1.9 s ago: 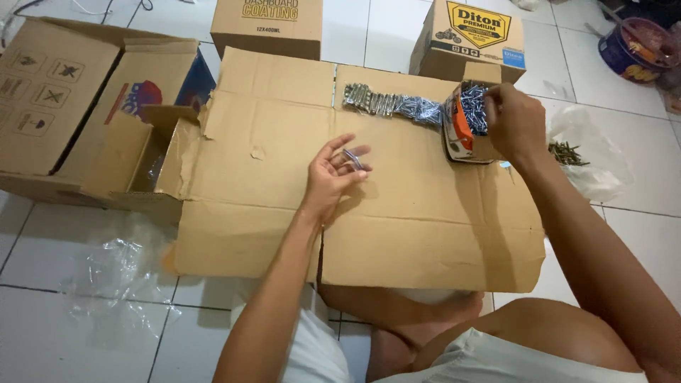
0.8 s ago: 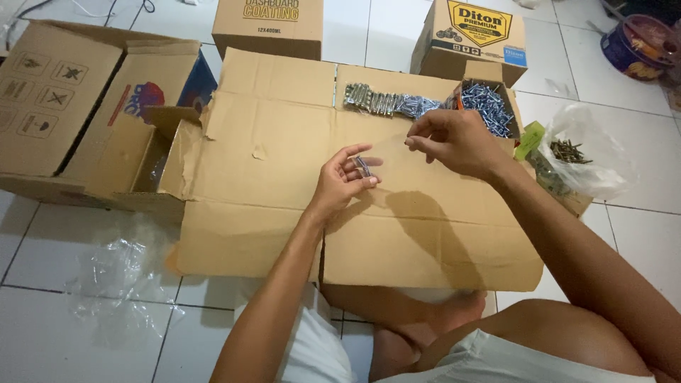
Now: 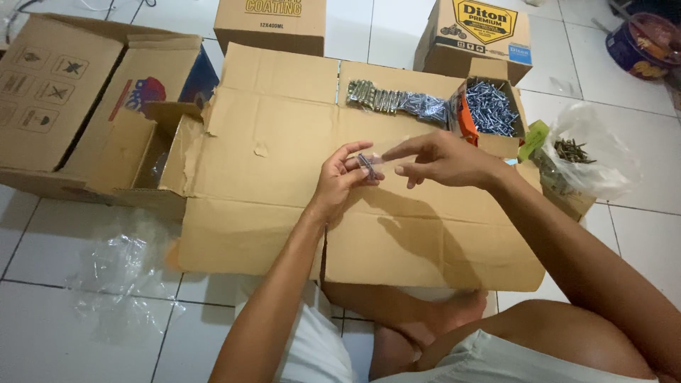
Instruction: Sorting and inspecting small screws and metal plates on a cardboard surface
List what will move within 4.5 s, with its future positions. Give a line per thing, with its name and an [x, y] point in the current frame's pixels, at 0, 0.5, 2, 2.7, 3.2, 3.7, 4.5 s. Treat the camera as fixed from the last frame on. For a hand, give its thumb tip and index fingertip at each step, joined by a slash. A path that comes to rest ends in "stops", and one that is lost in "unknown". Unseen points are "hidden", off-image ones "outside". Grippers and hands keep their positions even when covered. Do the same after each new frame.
small clear plastic bag of screws: [376, 164] [376, 162] [396, 139] [391, 144] [391, 136] [401, 127] [386, 118]
left hand: [366, 172]/[368, 143] [367, 165]/[366, 142] [238, 302]/[208, 297] [233, 370]/[219, 345] [326, 331]/[326, 326] [269, 276]/[275, 274] [370, 119]/[381, 119]
right hand: [402, 171]/[385, 159] [399, 162]/[396, 152] [411, 132]/[416, 135] [402, 143]/[404, 143] [403, 124]/[402, 124] [408, 121]/[410, 122] [399, 106]/[402, 103]

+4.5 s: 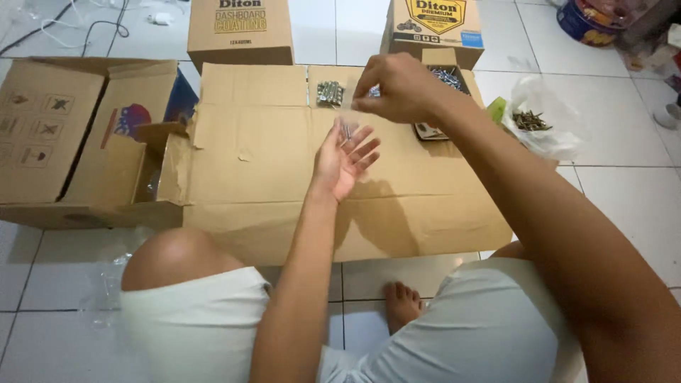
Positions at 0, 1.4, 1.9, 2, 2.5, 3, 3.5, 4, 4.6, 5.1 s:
small clear plastic bag of screws: [348, 117] [326, 135] [301, 138] [304, 135] [320, 135] [334, 134] [351, 136] [358, 136] stops
left hand: [333, 121]/[346, 119] [304, 132]/[311, 120] [276, 134]/[282, 121] [280, 133]/[285, 121] [297, 130]/[303, 117] [315, 136]/[322, 116] [341, 145]/[339, 118] [350, 148]/[343, 117] [358, 148]/[349, 120] [361, 147]/[348, 117]
right hand: [356, 104]/[359, 101] [394, 73]/[394, 74] [459, 98]/[455, 86] [460, 95]/[454, 77] [463, 91]/[459, 90] [456, 81]/[453, 78] [391, 103]/[392, 92] [389, 104]/[387, 98] [380, 148]/[364, 134] [374, 151]/[362, 138]

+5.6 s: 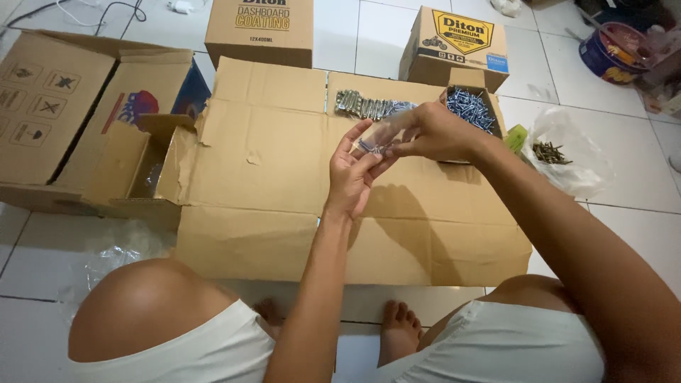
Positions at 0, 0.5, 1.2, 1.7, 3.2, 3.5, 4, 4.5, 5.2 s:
small clear plastic bag of screws: [378, 140] [375, 138] [375, 139] [380, 144] [292, 131] [307, 131] [357, 145] [368, 158] [382, 167]
small silver-blue screw: hidden hidden hidden hidden hidden hidden hidden [391, 125] [390, 143]
left hand: [378, 158]/[366, 124] [377, 155]/[363, 122] [369, 151]/[363, 117] [364, 142]/[367, 125] [274, 134]/[270, 118] [297, 138]/[287, 115] [351, 152]/[341, 126] [359, 153]/[357, 139] [377, 160]/[378, 151]
right hand: [392, 156]/[380, 146] [393, 153]/[384, 144] [391, 148]/[386, 142] [390, 148]/[390, 139] [478, 116]/[472, 108] [473, 108]/[476, 105] [412, 116]/[405, 112] [401, 129]/[396, 122] [399, 146]/[393, 138]

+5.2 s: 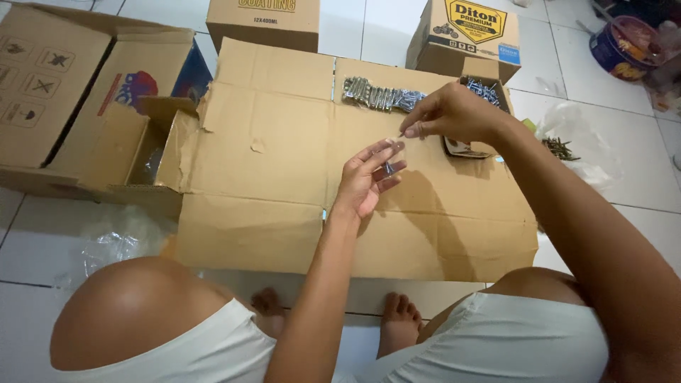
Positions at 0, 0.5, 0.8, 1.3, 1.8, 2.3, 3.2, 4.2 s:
small clear plastic bag of screws: [390, 160] [390, 159] [392, 163] [400, 160] [403, 158] stops
left hand: [386, 152]/[387, 142] [390, 153]/[386, 142] [396, 156]/[393, 143] [395, 155]/[397, 145] [397, 157]/[401, 158] [397, 155]/[403, 161] [399, 154]/[406, 153] [399, 154]/[406, 152]
right hand: [411, 138]/[405, 130] [409, 143]/[408, 117] [410, 150]/[402, 139] [420, 141]/[415, 131] [423, 142]/[420, 135] [422, 142]/[421, 136] [420, 147]/[417, 138] [424, 152]/[415, 140]

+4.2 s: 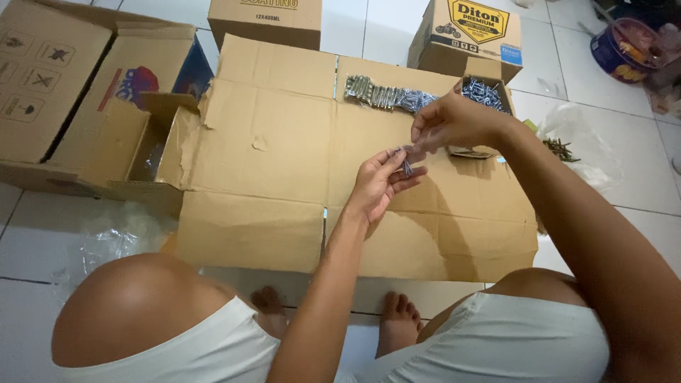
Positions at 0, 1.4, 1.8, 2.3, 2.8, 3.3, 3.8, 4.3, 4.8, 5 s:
small clear plastic bag of screws: [408, 160] [416, 161] [413, 163] [411, 166] [403, 158] [386, 147] [389, 147] [388, 140] [389, 141] [380, 139]
left hand: [400, 153]/[407, 151] [410, 166]/[416, 144] [409, 161]/[416, 156] [410, 160]/[411, 158] [405, 156]/[404, 142] [371, 139]/[381, 133] [374, 143]/[381, 133] [385, 154]/[383, 132] [379, 143]/[379, 127] [368, 141]/[367, 123]
right hand: [425, 152]/[417, 140] [424, 155]/[421, 151] [422, 148]/[419, 149] [425, 151]/[420, 144] [425, 132]/[425, 122] [413, 136]/[419, 121] [419, 127]/[418, 120] [417, 118]/[420, 118] [420, 110]/[422, 109] [436, 92]/[435, 89]

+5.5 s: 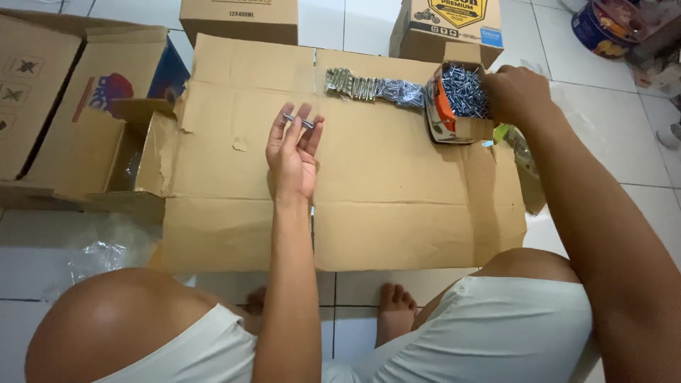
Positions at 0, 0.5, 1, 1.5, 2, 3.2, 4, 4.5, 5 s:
small clear plastic bag of screws: [302, 114] [312, 113] [320, 116] [349, 124] [357, 129] [361, 131] [362, 134] stops
small silver-blue screw: hidden hidden hidden hidden [390, 113] [394, 121] [373, 137] hidden hidden
left hand: [294, 122]/[290, 106] [303, 123]/[298, 105] [314, 126]/[306, 107] [346, 137]/[337, 110] [356, 145]/[347, 114] [360, 143]/[353, 117] [363, 143]/[356, 122] [353, 133]/[358, 120] [354, 132]/[360, 120]
right hand: [495, 102]/[485, 88] [485, 96]/[487, 90] [484, 94]/[488, 93] [426, 89]/[422, 83] [400, 112]/[399, 104] [403, 120]/[402, 115] [403, 134]/[383, 132] [386, 135]/[372, 133] [383, 143]/[366, 140]

